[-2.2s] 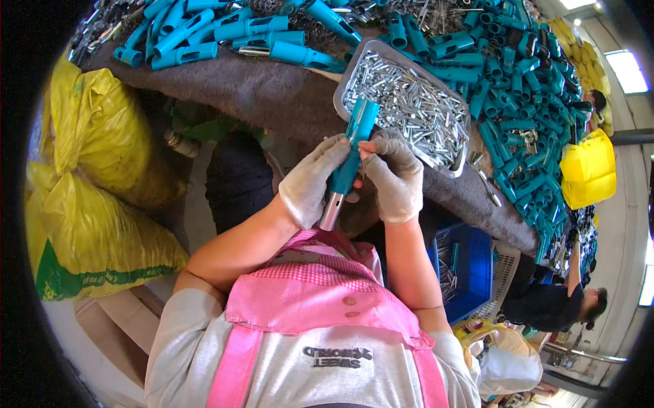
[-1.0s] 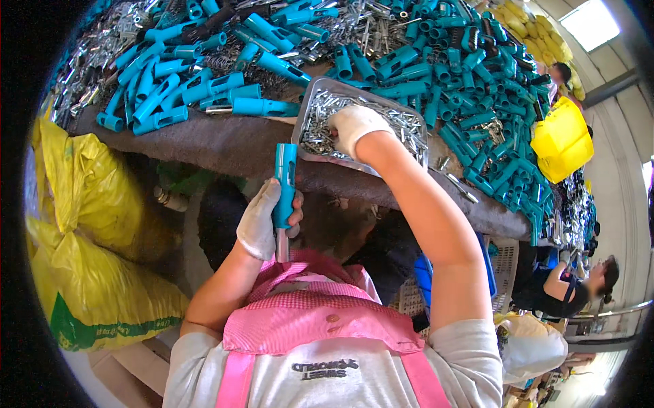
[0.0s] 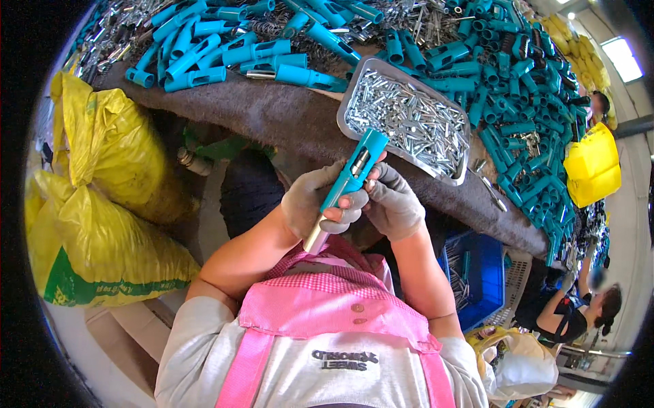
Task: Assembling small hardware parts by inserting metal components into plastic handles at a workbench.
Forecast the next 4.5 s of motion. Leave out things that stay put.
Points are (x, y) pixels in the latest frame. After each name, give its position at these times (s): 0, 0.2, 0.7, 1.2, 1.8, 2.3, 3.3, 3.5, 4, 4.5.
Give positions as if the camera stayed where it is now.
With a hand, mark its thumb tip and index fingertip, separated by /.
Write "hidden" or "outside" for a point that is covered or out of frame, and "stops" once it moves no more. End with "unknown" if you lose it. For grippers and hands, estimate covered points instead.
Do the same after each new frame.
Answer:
teal slotted housing with metal barrel: (350, 178) (345, 184) (299, 148) (311, 167) (332, 186) (332, 188) (201, 129) (205, 135) (264, 136) (328, 170)
black grip sleeve with white lettering: hidden hidden outside outside outside outside outside (287, 4) (348, 51) (389, 150)
left hand: (343, 157)/(376, 173) (338, 163)/(370, 180) (281, 133)/(317, 136) (294, 146)/(329, 158) (318, 164)/(355, 176) (316, 166)/(350, 187) (177, 129)/(197, 113) (191, 128)/(212, 118) (259, 152)/(264, 146) (326, 188)/(319, 168)
right hand: (379, 185)/(374, 177) (369, 187)/(353, 177) (318, 197)/(316, 166) (335, 166)/(335, 165) (349, 186)/(352, 180) (347, 188)/(344, 187) (242, 190)/(259, 174) (240, 16)/(232, 3) (339, 16)/(331, 33) (400, 127)/(388, 134)

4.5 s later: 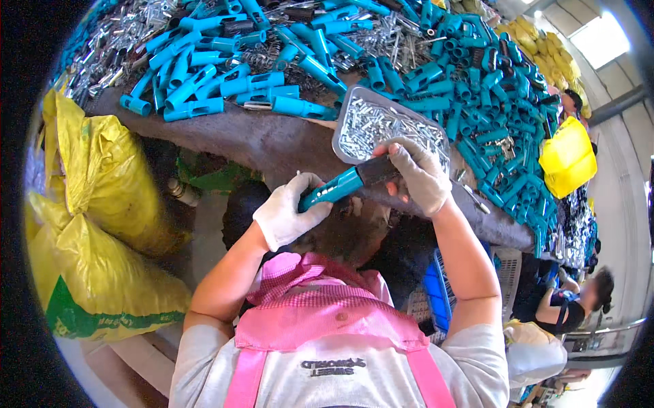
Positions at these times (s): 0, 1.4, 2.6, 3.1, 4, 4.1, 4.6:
teal slotted housing with metal barrel: (327, 192) (332, 213) (287, 150) (288, 149) (289, 153) (288, 154) (310, 180)
black grip sleeve with white lettering: (378, 169) (351, 198) (299, 137) (300, 135) (302, 140) (302, 139) (329, 169)
tangled bunch of springs: hidden hidden (323, 72) (432, 85) (425, 78) stops
left hand: (327, 208)/(318, 190) (353, 218)/(341, 186) (309, 144)/(289, 129) (309, 143)/(291, 126) (309, 147)/(289, 128) (309, 147)/(291, 129) (334, 183)/(320, 158)
right hand: (390, 148)/(378, 155) (375, 168)/(368, 171) (336, 82)/(322, 60) (450, 81)/(447, 75) (324, 87)/(326, 87) (330, 79)/(332, 78) (370, 156)/(369, 147)

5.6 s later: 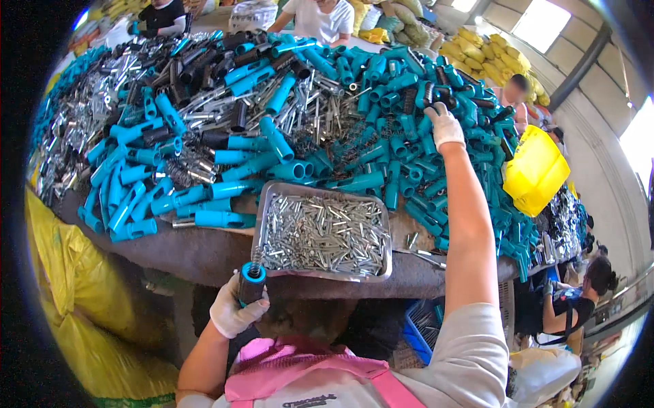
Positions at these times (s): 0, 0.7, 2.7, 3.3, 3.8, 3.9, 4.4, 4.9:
teal slotted housing with metal barrel: (248, 296) (251, 342) (260, 353) (255, 327) (250, 291) (254, 257) (293, 314) (298, 325)
black grip sleeve with white lettering: (250, 287) (266, 330) (274, 344) (302, 347) (290, 310) (294, 291) (299, 344) hidden
teal pistol-grip handle: (424, 97) (331, 331) (323, 379) (346, 363) (350, 369) (349, 351) (360, 364) hidden
dark coil spring: (254, 269) (297, 313) hidden hidden hidden hidden hidden hidden
small threaded metal cap: hidden hidden hidden hidden hidden hidden (459, 170) (463, 199)
left hand: (267, 302)/(259, 290) (272, 345)/(263, 323) (281, 357)/(274, 333) (296, 357)/(293, 336) (240, 290)/(241, 273) (224, 292)/(191, 248) (278, 294)/(297, 290) (307, 319)/(314, 306)
right hand: (437, 125)/(427, 111) (356, 329)/(348, 300) (363, 332)/(337, 309) (348, 304)/(356, 268) (331, 332)/(321, 307) (325, 347)/(328, 298) (445, 181)/(448, 178) (465, 200)/(459, 188)

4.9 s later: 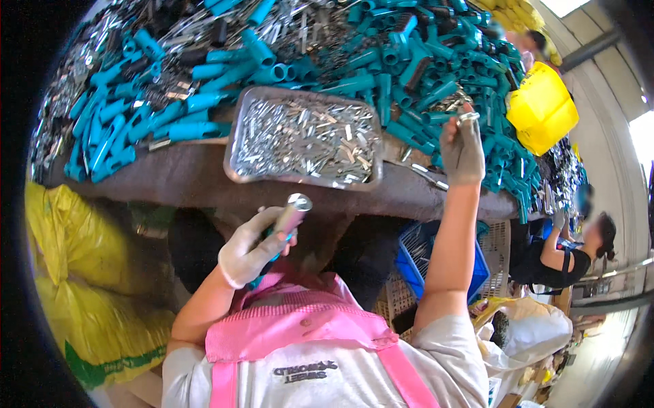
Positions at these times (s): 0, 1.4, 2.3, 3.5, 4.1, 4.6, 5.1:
teal slotted housing with metal barrel: (276, 243) (267, 280) (271, 285) (271, 272) (273, 265) (270, 266) (267, 269)
teal pistol-grip handle: hidden (201, 285) (196, 278) (180, 272) (163, 259) (153, 257) (160, 268)
small threaded metal cap: (468, 118) (322, 272) (334, 278) (322, 264) (317, 258) (310, 259) (304, 265)
left hand: (285, 234)/(295, 222) (280, 287)/(290, 268) (284, 297)/(291, 271) (274, 281)/(277, 259) (266, 276)/(267, 254) (264, 278)/(263, 258) (263, 282)/(261, 259)
right hand: (470, 119)/(464, 107) (333, 274)/(314, 266) (339, 293)/(324, 275) (326, 274)/(319, 250) (316, 262)/(306, 248) (308, 265)/(301, 252) (303, 268)/(298, 254)

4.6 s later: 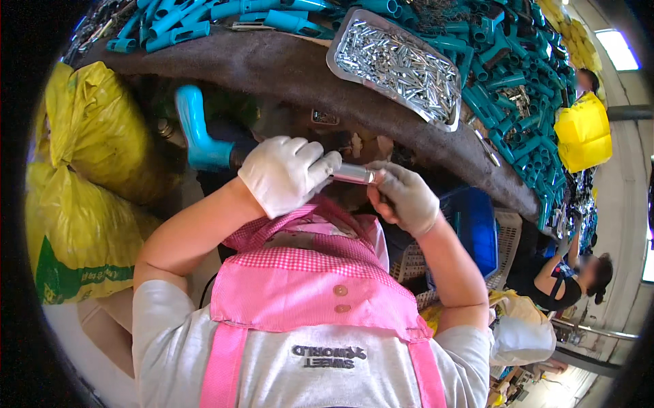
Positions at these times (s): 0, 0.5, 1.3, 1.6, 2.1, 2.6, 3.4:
teal slotted housing with metal barrel: (335, 171) (332, 174) (288, 146) (341, 208) (337, 227) (308, 181) hidden
black grip sleeve with white lettering: (241, 154) (237, 165) (304, 184) (318, 189) (325, 213) hidden hidden
teal pistol-grip handle: (197, 135) (201, 149) (287, 173) (305, 178) hidden hidden hidden
small threaded metal cap: (375, 177) (373, 178) (333, 81) hidden hidden hidden hidden
left hand: (324, 184)/(329, 162) (323, 187)/(328, 161) (307, 142)/(304, 121) (299, 159)/(302, 162) (317, 224)/(318, 216) (314, 199)/(312, 194) (318, 167)/(310, 170)
right hand: (373, 181)/(364, 169) (374, 179)/(368, 167) (344, 192)/(347, 141) (333, 224)/(343, 200) (332, 229)/(339, 208) (310, 191)/(319, 186) (313, 200)/(316, 200)

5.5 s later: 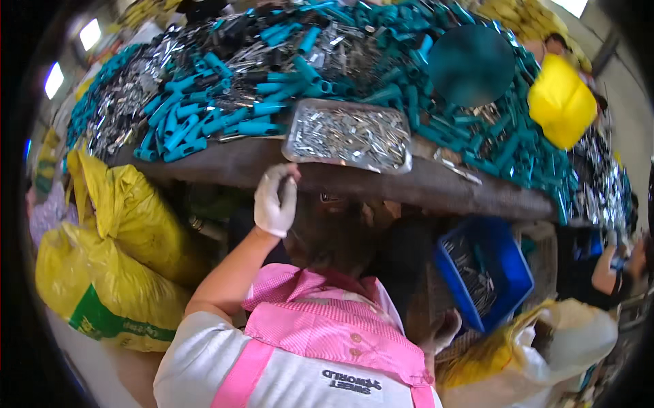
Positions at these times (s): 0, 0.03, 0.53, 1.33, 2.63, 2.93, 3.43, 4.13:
short metal sleeve: hidden hidden hidden hidden (304, 183) (322, 188) (340, 217) (380, 244)
slotted metal cylinder with rod: hidden hidden hidden (272, 89) (353, 184) (371, 201) (356, 223) (388, 240)
left hand: (290, 181)/(293, 169) (284, 171)/(286, 159) (258, 133)/(254, 122) (226, 143)/(224, 138) (283, 173)/(300, 168) (321, 198)/(329, 175) (330, 208)/(337, 199) (381, 248)/(386, 248)
right hand: (442, 319)/(453, 312) (444, 306)/(453, 299) (336, 144)/(332, 137) (275, 91)/(282, 88) (407, 193)/(398, 188) (424, 210)/(414, 204) (390, 229)/(376, 222) (396, 237)/(388, 236)

